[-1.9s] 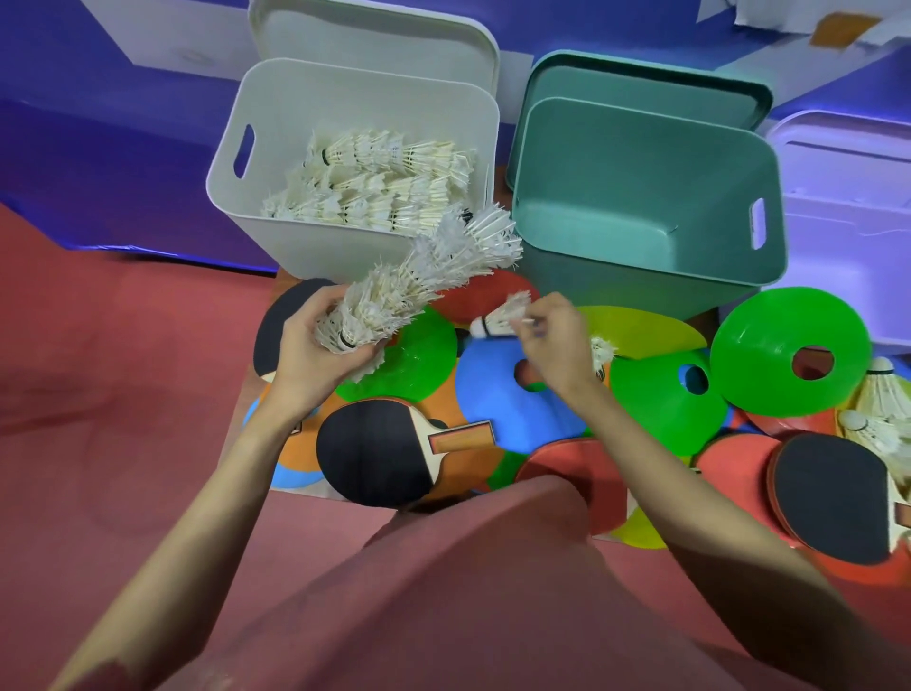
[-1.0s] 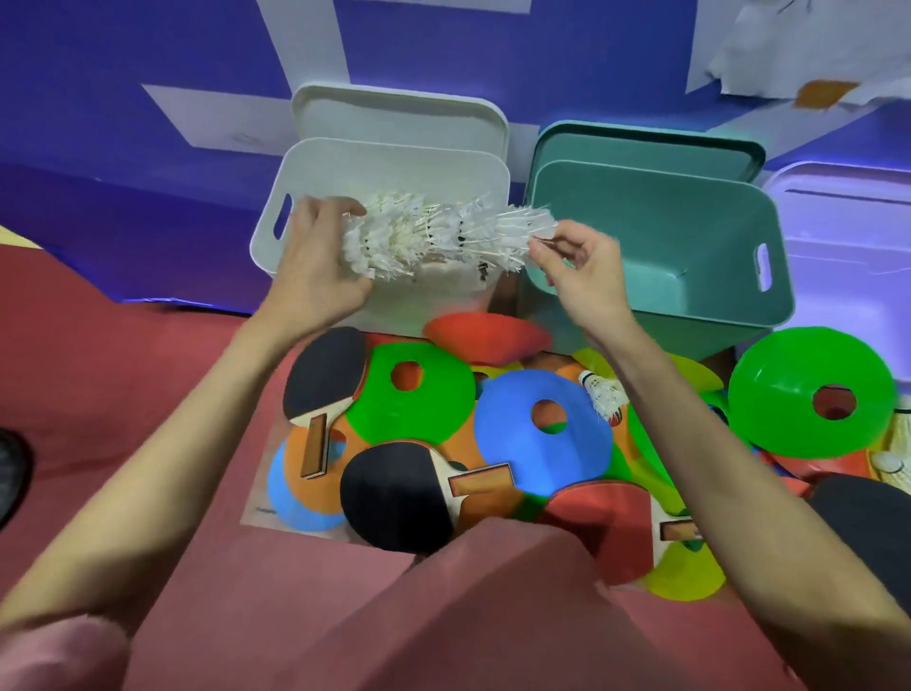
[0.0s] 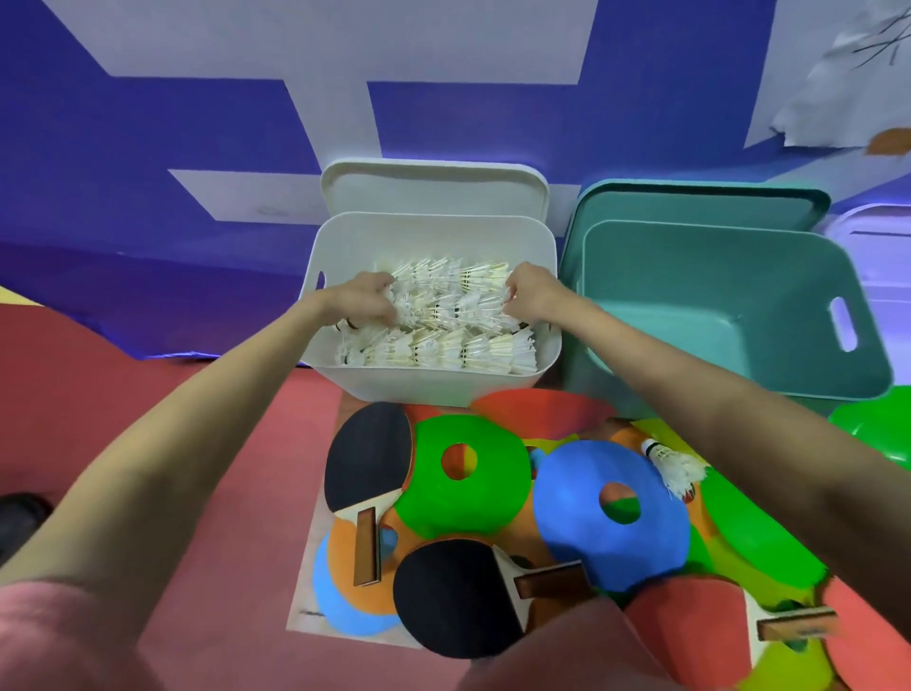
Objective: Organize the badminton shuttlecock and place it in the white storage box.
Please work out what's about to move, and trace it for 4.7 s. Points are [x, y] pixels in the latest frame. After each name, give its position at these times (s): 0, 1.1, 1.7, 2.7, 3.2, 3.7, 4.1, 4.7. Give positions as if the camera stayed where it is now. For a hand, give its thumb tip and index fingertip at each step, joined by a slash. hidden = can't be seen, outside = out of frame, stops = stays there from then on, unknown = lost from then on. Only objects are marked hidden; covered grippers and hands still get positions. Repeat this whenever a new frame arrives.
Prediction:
long stack of white shuttlecocks: [448, 308] [440, 324] [479, 308] [438, 324] [422, 306] [422, 306] hidden hidden
white shuttlecock: [675, 467] [668, 464] [591, 318] [508, 317] hidden hidden hidden hidden
left hand: [394, 318]/[396, 288] [517, 313]/[510, 280] [493, 322]/[498, 292] [499, 327]/[508, 297] [539, 314]/[550, 280] [772, 468]/[777, 438] outside outside
right hand: [518, 301]/[520, 304] [679, 463]/[700, 500] [615, 339]/[624, 348] [521, 321]/[534, 329] [640, 354]/[640, 325] [896, 537]/outside outside outside

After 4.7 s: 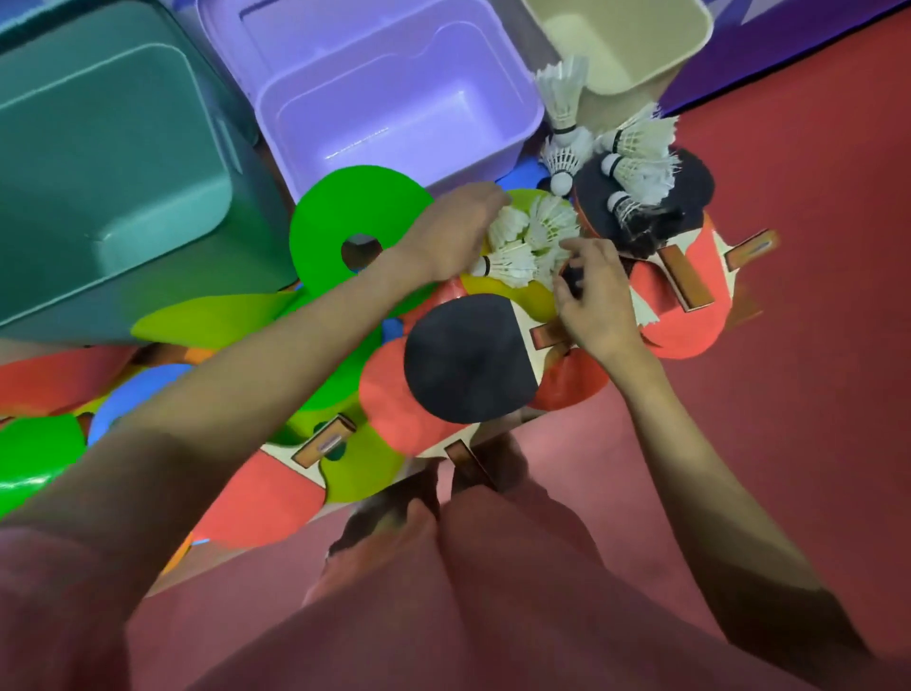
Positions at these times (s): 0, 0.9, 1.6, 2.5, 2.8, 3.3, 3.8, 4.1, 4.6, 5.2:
stack of nested white shuttlecocks: [507, 224] [429, 215] [407, 277] [466, 263] [476, 265] [485, 272] [458, 235] [445, 228] [454, 224] [445, 215]
white shuttlecock: [505, 264] [500, 268] [460, 228] hidden hidden hidden hidden hidden hidden hidden
white shuttlecock: [628, 299] [628, 299] [628, 299] [617, 302] [642, 287] [512, 250] hidden hidden hidden hidden
white shuttlecock: [561, 94] [561, 94] [561, 94] [561, 94] [561, 94] [561, 94] [550, 89] [541, 82] [463, 186] hidden
left hand: [478, 233]/[497, 209] [428, 238]/[410, 215] [411, 304]/[389, 271] [482, 305]/[455, 258] [485, 307]/[457, 260] [496, 313]/[470, 261] [474, 289]/[436, 241] [464, 280]/[420, 236] [471, 281]/[435, 223] [460, 277]/[423, 225]
right hand: [559, 279]/[560, 248] [517, 272]/[504, 272] [485, 237]/[485, 232] [642, 331]/[625, 299] [673, 262]/[662, 261] [536, 233]/[539, 251] [566, 115]/[551, 71] [558, 97]/[549, 101] [491, 196]/[473, 188] [572, 154]/[577, 132]

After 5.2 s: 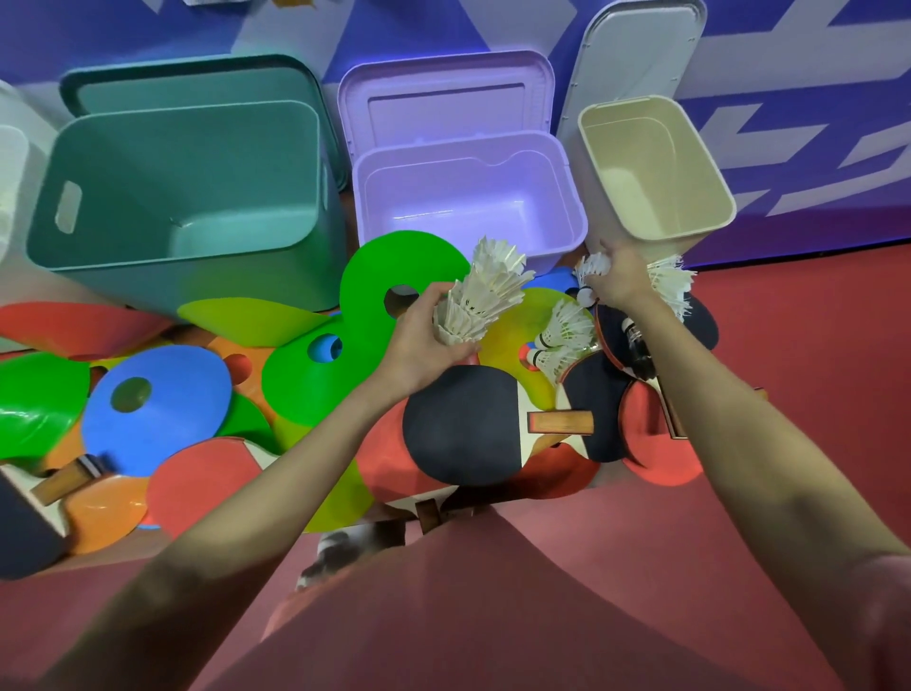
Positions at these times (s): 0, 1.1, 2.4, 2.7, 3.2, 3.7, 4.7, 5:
stack of nested white shuttlecocks: [481, 292] [496, 290] [507, 290] [501, 285] [468, 299] [477, 297] [499, 292] [464, 299]
white shuttlecock: [592, 274] [531, 259] hidden hidden hidden hidden hidden hidden
greenish-white shuttlecock: [567, 325] [546, 324] [548, 254] hidden hidden hidden hidden hidden
greenish-white shuttlecock: [552, 360] [552, 360] [552, 360] [552, 360] [522, 350] [533, 262] hidden hidden
left hand: [480, 346]/[461, 295] [478, 351]/[461, 300] [487, 348]/[475, 300] [478, 353]/[465, 305] [448, 358]/[432, 316] [451, 356]/[436, 311] [464, 359]/[448, 310] [429, 369]/[415, 319]
right hand: [600, 275]/[608, 260] [539, 320]/[551, 323] [572, 270]/[557, 262] [600, 279]/[590, 264] [529, 347]/[534, 366] [560, 278]/[546, 276] [621, 351]/[661, 362] [627, 350]/[644, 345]

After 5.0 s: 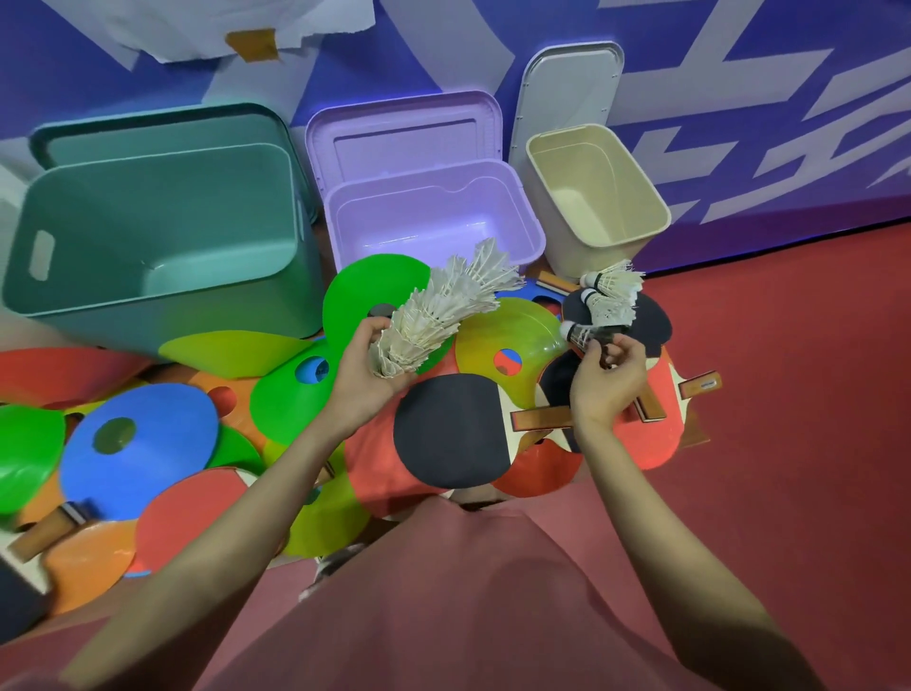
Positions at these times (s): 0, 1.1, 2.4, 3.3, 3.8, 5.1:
stack of nested white shuttlecocks: [444, 309] outside outside stops
black-feathered shuttlecock: [591, 338] outside outside stops
white shuttlecock: [608, 306] [608, 306] [608, 306] [608, 306] [620, 298] [575, 269]
left hand: [417, 377]/[400, 332] outside outside [365, 285]/[395, 244] [545, 303]/[564, 271] [567, 292]/[563, 281]
right hand: [594, 344]/[608, 338] outside outside [544, 334]/[570, 300] [613, 297]/[655, 285] [641, 267]/[635, 270]

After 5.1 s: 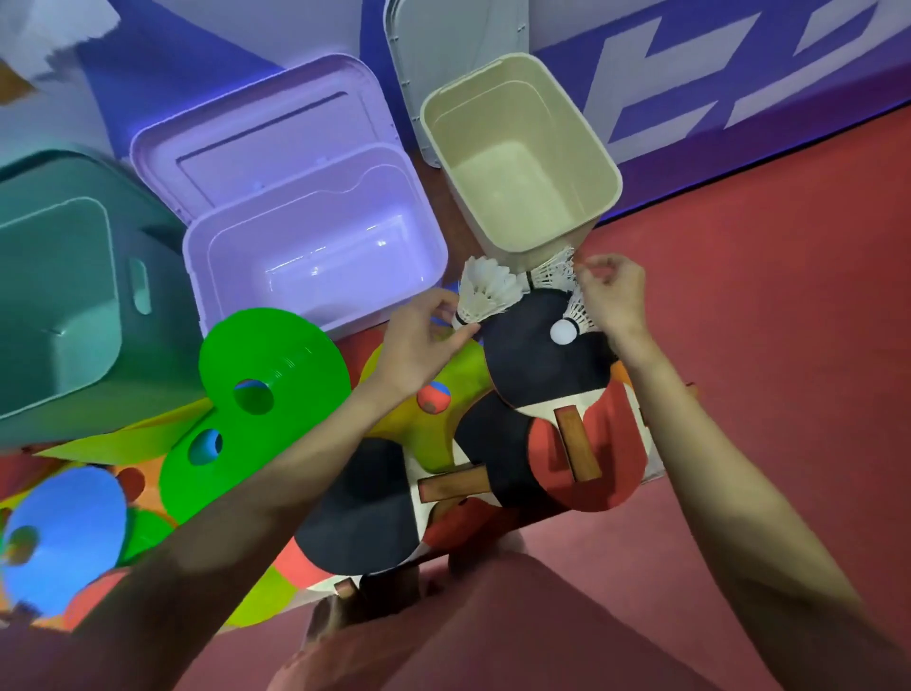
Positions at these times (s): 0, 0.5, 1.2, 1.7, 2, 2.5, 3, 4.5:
white shuttlecock: [485, 291] [413, 328] [10, 553] outside outside outside outside outside
white shuttlecock: [552, 272] [530, 277] [162, 492] outside outside outside outside hidden
white shuttlecock: [575, 318] [519, 340] [125, 607] outside outside outside outside outside
left hand: [473, 327]/[462, 318] [416, 361]/[399, 357] [36, 589]/[10, 572] outside outside outside outside outside
right hand: [582, 266]/[578, 267] [536, 286]/[537, 308] [125, 527]/[133, 552] outside outside outside outside outside

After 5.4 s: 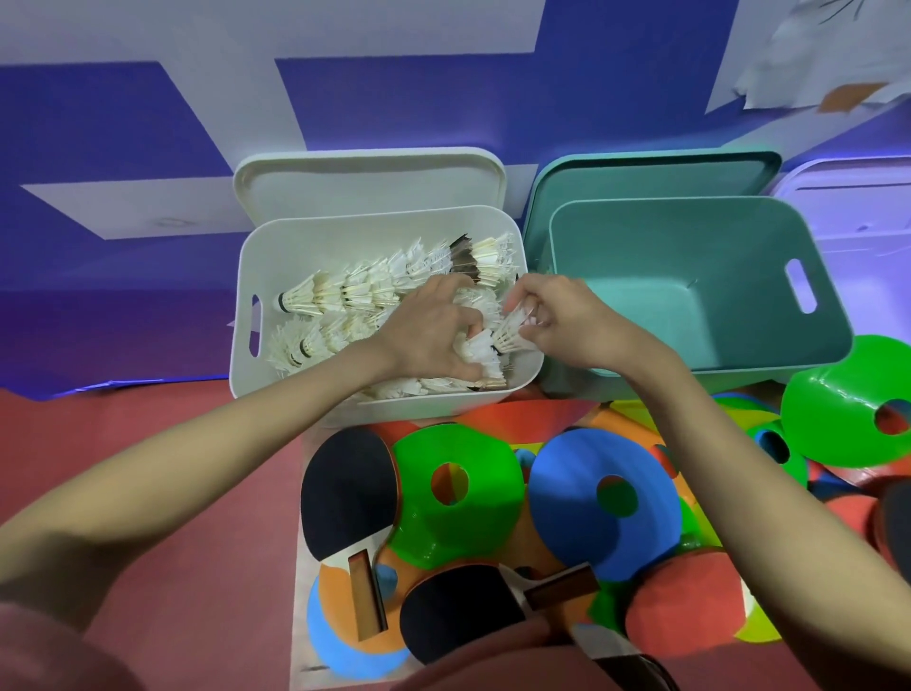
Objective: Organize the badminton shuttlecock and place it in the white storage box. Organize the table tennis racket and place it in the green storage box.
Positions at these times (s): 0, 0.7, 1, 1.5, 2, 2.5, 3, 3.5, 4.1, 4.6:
white shuttlecock: [505, 332] [482, 364] [492, 364] [492, 364] hidden hidden hidden hidden hidden hidden
black-faced table tennis racket: [349, 502] [349, 502] [349, 502] [349, 502] [349, 502] [350, 502] [346, 491] [350, 499] [572, 340] [663, 296]
black-faced table tennis racket: [467, 610] [467, 610] [467, 610] [467, 610] [467, 610] [467, 604] [466, 586] [511, 545] [785, 359] [900, 294]
left hand: [486, 371]/[473, 343] [451, 336]/[454, 316] [399, 292]/[402, 277] [393, 346]/[401, 323] [439, 518]/[443, 488] [395, 596]/[337, 593] [374, 557]/[370, 590] [366, 602]/[354, 655] [592, 467]/[544, 490] [658, 312]/[629, 302]
right hand: [528, 323]/[506, 308] [498, 348]/[489, 303] [499, 295]/[486, 274] [531, 321]/[519, 294] [650, 493]/[636, 456] [591, 598]/[552, 559] [558, 586]/[540, 569] [611, 611]/[598, 569] [814, 497]/[819, 510] outside/[909, 394]

